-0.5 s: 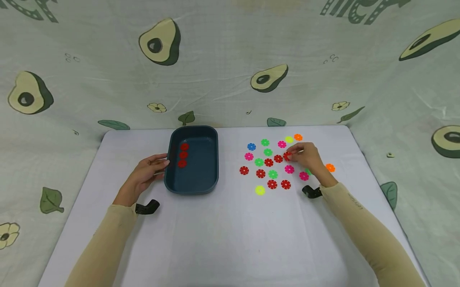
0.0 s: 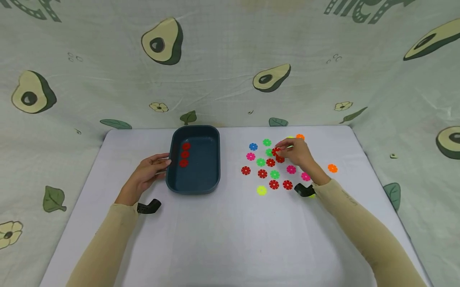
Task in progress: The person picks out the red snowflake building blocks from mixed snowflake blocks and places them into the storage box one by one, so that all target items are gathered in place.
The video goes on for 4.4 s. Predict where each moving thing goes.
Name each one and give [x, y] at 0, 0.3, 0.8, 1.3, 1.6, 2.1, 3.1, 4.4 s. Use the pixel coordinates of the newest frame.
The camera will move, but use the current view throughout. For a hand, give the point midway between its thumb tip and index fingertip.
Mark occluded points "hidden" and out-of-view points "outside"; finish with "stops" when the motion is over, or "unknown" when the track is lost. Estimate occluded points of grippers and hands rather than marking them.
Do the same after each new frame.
red snowflake block: [276, 151] [263, 150] [234, 151] [209, 156] [196, 159] [184, 165] [181, 173] [184, 175]
right hand: [280, 150] [266, 148] [236, 150] [210, 154] [197, 157] [183, 164] [181, 170] [206, 160]

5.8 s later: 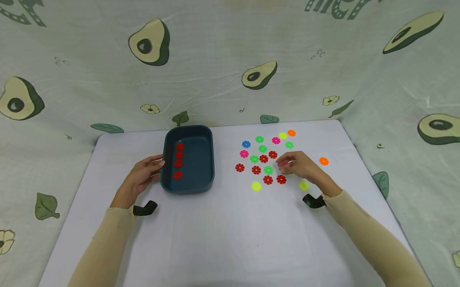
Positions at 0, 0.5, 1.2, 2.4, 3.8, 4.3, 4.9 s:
red snowflake block: [281, 179] [281, 179] [280, 180] [278, 175] [224, 159] [201, 166] [186, 171]
right hand: [281, 168] [287, 177] [282, 182] [283, 175] [225, 157] [200, 165] [184, 171]

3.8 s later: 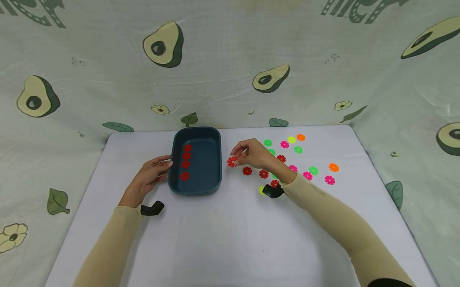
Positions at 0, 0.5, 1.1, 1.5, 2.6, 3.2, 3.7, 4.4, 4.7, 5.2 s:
red snowflake block: [232, 162] [209, 167] [194, 172] [188, 176] [183, 186] stops
right hand: [234, 160] [209, 166] [193, 172] [187, 176] [182, 185] [181, 185] [188, 173] [239, 170] [254, 175] [277, 180]

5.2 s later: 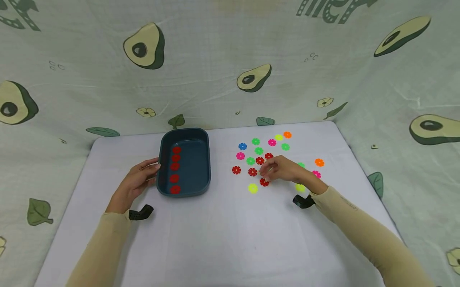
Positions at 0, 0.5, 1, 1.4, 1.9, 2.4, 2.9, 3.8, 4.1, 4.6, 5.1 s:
red snowflake block: [264, 182] [264, 182] [264, 182] [262, 183] [260, 180] [252, 172] [234, 162] [199, 148] [193, 145] [184, 142] [181, 146]
right hand: [265, 177] [272, 179] [266, 182] [263, 184] [264, 181] [256, 173] [238, 161] [200, 147] [193, 143] [185, 141] [181, 145]

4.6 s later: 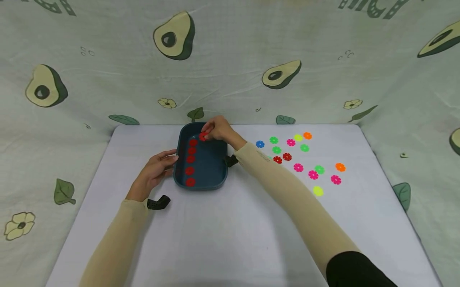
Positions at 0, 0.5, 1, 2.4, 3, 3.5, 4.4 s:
right hand: [204, 135] [200, 139] [202, 141] [212, 137] [244, 146] [268, 154] [274, 169]

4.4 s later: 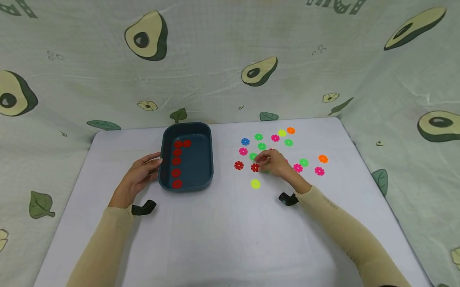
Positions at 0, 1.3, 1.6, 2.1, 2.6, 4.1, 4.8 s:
red snowflake block: [255, 167] [254, 167] [254, 168] [252, 167] [242, 158] [196, 147] [185, 144]
right hand: [258, 166] [254, 169] [254, 169] [253, 167] [244, 157] [196, 147] [185, 143]

